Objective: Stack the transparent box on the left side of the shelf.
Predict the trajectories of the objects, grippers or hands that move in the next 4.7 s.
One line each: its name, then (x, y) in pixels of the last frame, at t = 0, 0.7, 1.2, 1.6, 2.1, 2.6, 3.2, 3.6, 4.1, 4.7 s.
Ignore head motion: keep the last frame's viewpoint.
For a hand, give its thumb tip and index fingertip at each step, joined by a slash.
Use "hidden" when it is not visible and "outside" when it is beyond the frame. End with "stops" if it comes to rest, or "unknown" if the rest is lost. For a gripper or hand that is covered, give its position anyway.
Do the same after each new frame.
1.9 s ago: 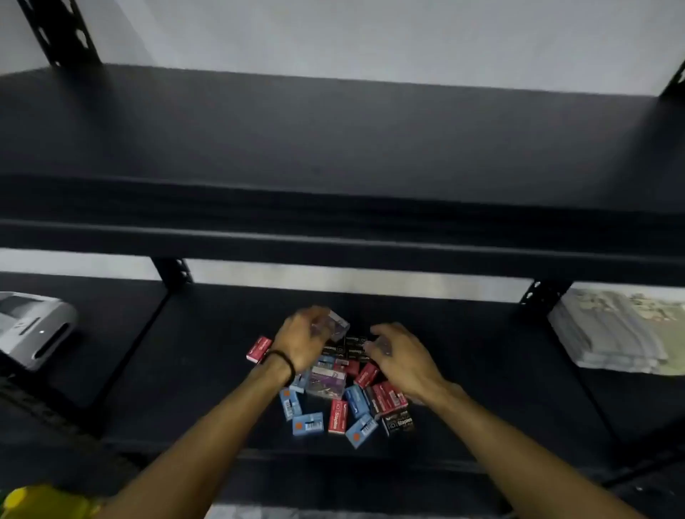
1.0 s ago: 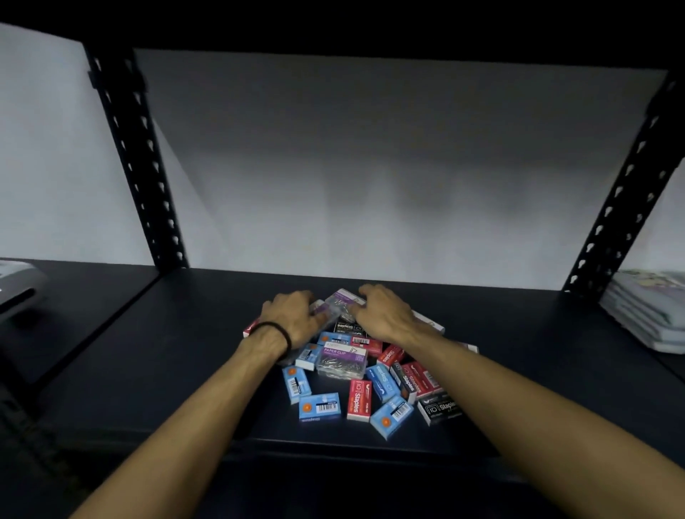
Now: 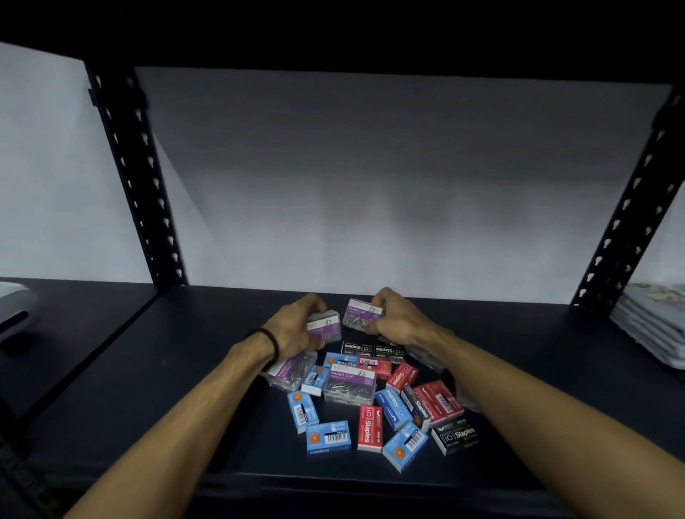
clear paper clip box with purple label: (324, 326) (270, 304) (192, 324) (186, 322) stops
clear paper clip box with purple label: (362, 315) (336, 307) (253, 314) (246, 315) stops
clear paper clip box with purple label: (290, 370) (290, 370) (290, 370) (290, 370) (290, 370) (290, 370) (290, 370) (302, 360) (307, 355) (305, 360)
clear paper clip box with purple label: (350, 384) (350, 384) (350, 384) (350, 384) (350, 384) (350, 384) (350, 384) (353, 386) (366, 381) (370, 372)
left hand: (323, 345)/(324, 314) (265, 313)/(272, 292) (184, 335)/(198, 315) (182, 333)/(195, 313) (185, 334)/(194, 313) (194, 300)/(177, 269) (304, 356)/(288, 341) (312, 368)/(307, 341) (312, 376)/(326, 329) (303, 365)/(321, 336)
right hand: (369, 330)/(373, 310) (341, 311)/(336, 291) (257, 316)/(248, 299) (253, 315)/(242, 294) (251, 315)/(243, 290) (280, 307)/(279, 284) (337, 347)/(335, 331) (343, 391)/(347, 361) (356, 391)/(357, 361) (363, 386)/(357, 353)

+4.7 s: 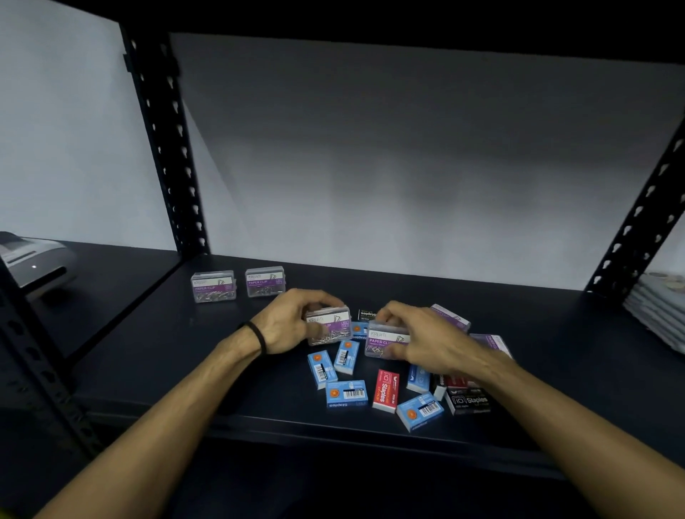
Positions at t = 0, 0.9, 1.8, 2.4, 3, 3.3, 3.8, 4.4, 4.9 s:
clear paper clip box with purple label: (327, 324) (212, 307) stops
clear paper clip box with purple label: (387, 340) (270, 290) (273, 302) (270, 302) stops
clear paper clip box with purple label: (491, 346) (491, 346) (491, 346) (491, 346) (491, 346) (491, 346) (490, 348) (507, 341) (519, 340)
left hand: (325, 329)/(342, 303) (209, 313)/(225, 290) (206, 312)/(217, 296) (209, 313)/(222, 292) (344, 295)/(348, 261) (421, 317)/(428, 284) (449, 328)/(451, 301) (458, 340)/(454, 309) (456, 333)/(462, 313)
right hand: (381, 351)/(376, 321) (274, 293)/(262, 270) (278, 306)/(265, 292) (274, 305)/(259, 283) (365, 293)/(363, 277) (448, 310)/(447, 299) (473, 344)/(504, 352) (498, 358)/(501, 321) (514, 351)/(513, 323)

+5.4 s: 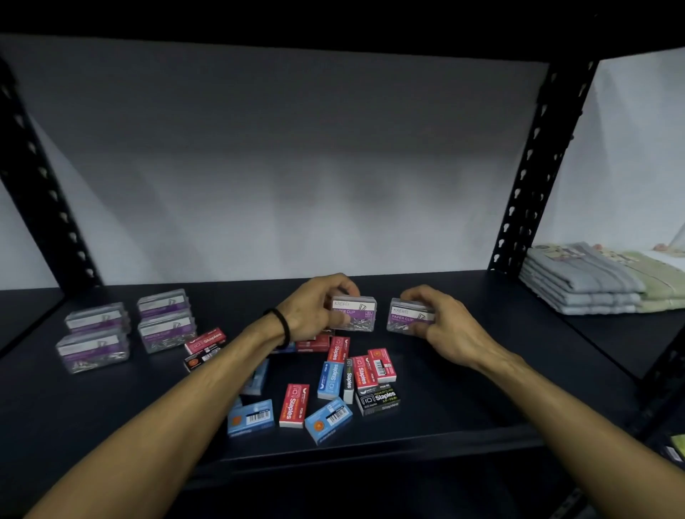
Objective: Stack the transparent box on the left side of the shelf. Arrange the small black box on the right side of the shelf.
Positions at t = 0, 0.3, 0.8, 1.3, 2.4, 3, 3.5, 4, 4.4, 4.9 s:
clear paper clip box with purple label: (353, 314) (300, 310) (160, 331) (69, 378) (73, 385) stops
clear paper clip box with purple label: (410, 317) (361, 307) (242, 321) (160, 353) (163, 363) (158, 365) (150, 365) stops
left hand: (349, 318)/(356, 298) (297, 316)/(302, 295) (156, 342)/(157, 317) (67, 390)/(76, 356) (71, 396)/(80, 361) (63, 399)/(74, 365) (73, 355)/(63, 315) (260, 311)/(263, 293) (291, 319)/(290, 306) (296, 327)/(296, 321)
right hand: (411, 328)/(401, 301) (360, 315)/(352, 287) (241, 332)/(225, 299) (160, 362)/(142, 332) (155, 374)/(137, 344) (150, 373)/(132, 342) (167, 350)/(163, 316) (300, 310)/(295, 298) (327, 307)/(327, 299) (324, 313)/(326, 308)

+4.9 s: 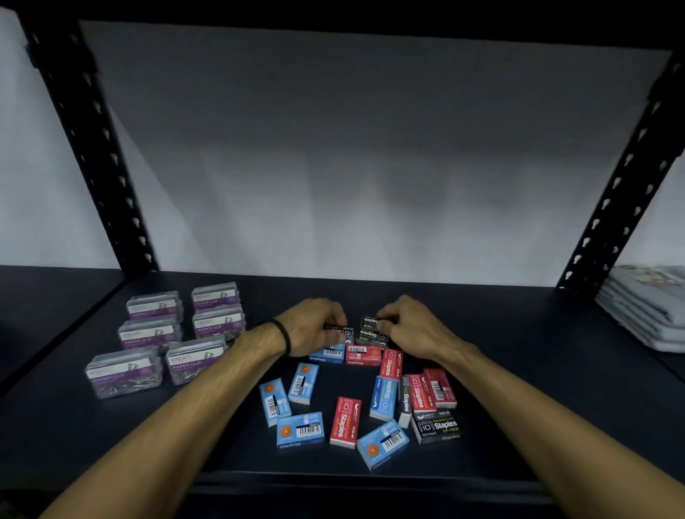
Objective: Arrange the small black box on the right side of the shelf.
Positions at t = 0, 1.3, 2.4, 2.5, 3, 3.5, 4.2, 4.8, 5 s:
small black staples box: (339, 333) (348, 316) (355, 317) (371, 315) (510, 330) (546, 334) (540, 332) (537, 331) (534, 333)
small black staples box: (374, 324) (387, 315) (401, 323) (419, 320) (567, 333) (590, 339) (583, 336) (581, 336) (577, 337)
left hand: (345, 335)/(345, 328) (349, 324)/(356, 306) (350, 321)/(355, 313) (367, 320)/(372, 312) (504, 337)/(508, 327) (540, 339)/(544, 330) (533, 338)/(536, 329) (537, 342)/(532, 319) (518, 326)/(507, 302)
right hand: (374, 322)/(375, 316) (389, 325)/(378, 311) (408, 321)/(397, 313) (427, 318)/(415, 311) (579, 333)/(560, 325) (607, 338)/(585, 335) (594, 334)/(576, 330) (583, 345)/(572, 314) (577, 335)/(575, 305)

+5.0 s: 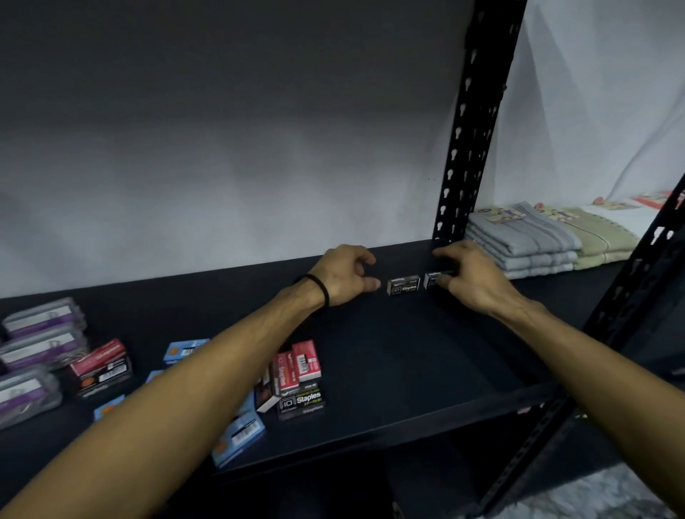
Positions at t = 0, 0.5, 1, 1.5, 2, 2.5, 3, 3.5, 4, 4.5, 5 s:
small black staples box: (254, 327) (254, 327) (254, 327) (254, 327) (254, 327) (246, 327) (246, 324) (253, 321) (253, 313) (250, 309) (255, 312)
small black staples box: (105, 376) (105, 376) (105, 376) (105, 376) (124, 371) (139, 357) (141, 352) (142, 350) (175, 322) (195, 321) (196, 321)
left hand: (381, 282)/(374, 261) (252, 291)/(250, 280) (164, 304)/(171, 290) (111, 343)/(122, 320) (128, 367)/(138, 348) (149, 364)/(163, 337) (138, 337)/(162, 320) (143, 351)/(159, 330) (175, 321)/(189, 303) (193, 320)/(209, 302) (200, 321)/(205, 310)
right hand: (438, 279)/(436, 252) (331, 296)/(328, 282) (253, 318)/(253, 306) (156, 332)/(154, 322) (252, 323)/(256, 312) (248, 331)/(251, 316) (253, 328)/(253, 318) (258, 327)/(261, 319) (255, 310)/(253, 304) (261, 314)/(258, 307) (262, 314)/(253, 298)

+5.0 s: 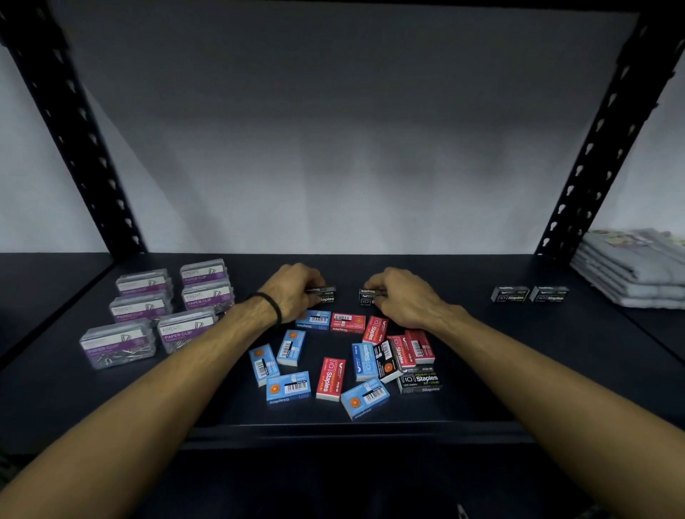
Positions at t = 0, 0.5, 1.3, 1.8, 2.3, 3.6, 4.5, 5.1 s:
small black staples box: (371, 295) (445, 294) (561, 310) (563, 308) hidden (576, 316) stops
small black staples box: (322, 294) (403, 296) (531, 310) (532, 310) hidden (531, 317) stops
small black staples box: (386, 361) (386, 361) (386, 361) (386, 361) (386, 361) (384, 358) (369, 357) (380, 349)
small black staples box: (418, 382) (418, 382) (418, 382) (418, 382) (418, 382) (416, 380) (425, 375) (430, 365)
left hand: (320, 296)/(323, 287) (394, 297)/(398, 291) (516, 311)/(518, 305) (520, 313)/(515, 295) (432, 308)/(430, 293) (395, 376)/(399, 352) (366, 361)/(393, 335) (382, 353)/(388, 343)
right hand: (375, 298)/(364, 284) (456, 293)/(440, 282) (573, 314)/(549, 302) (566, 315)/(550, 292) (506, 298)/(504, 284) (415, 385)/(416, 367) (423, 387)/(418, 368) (433, 368)/(426, 359)

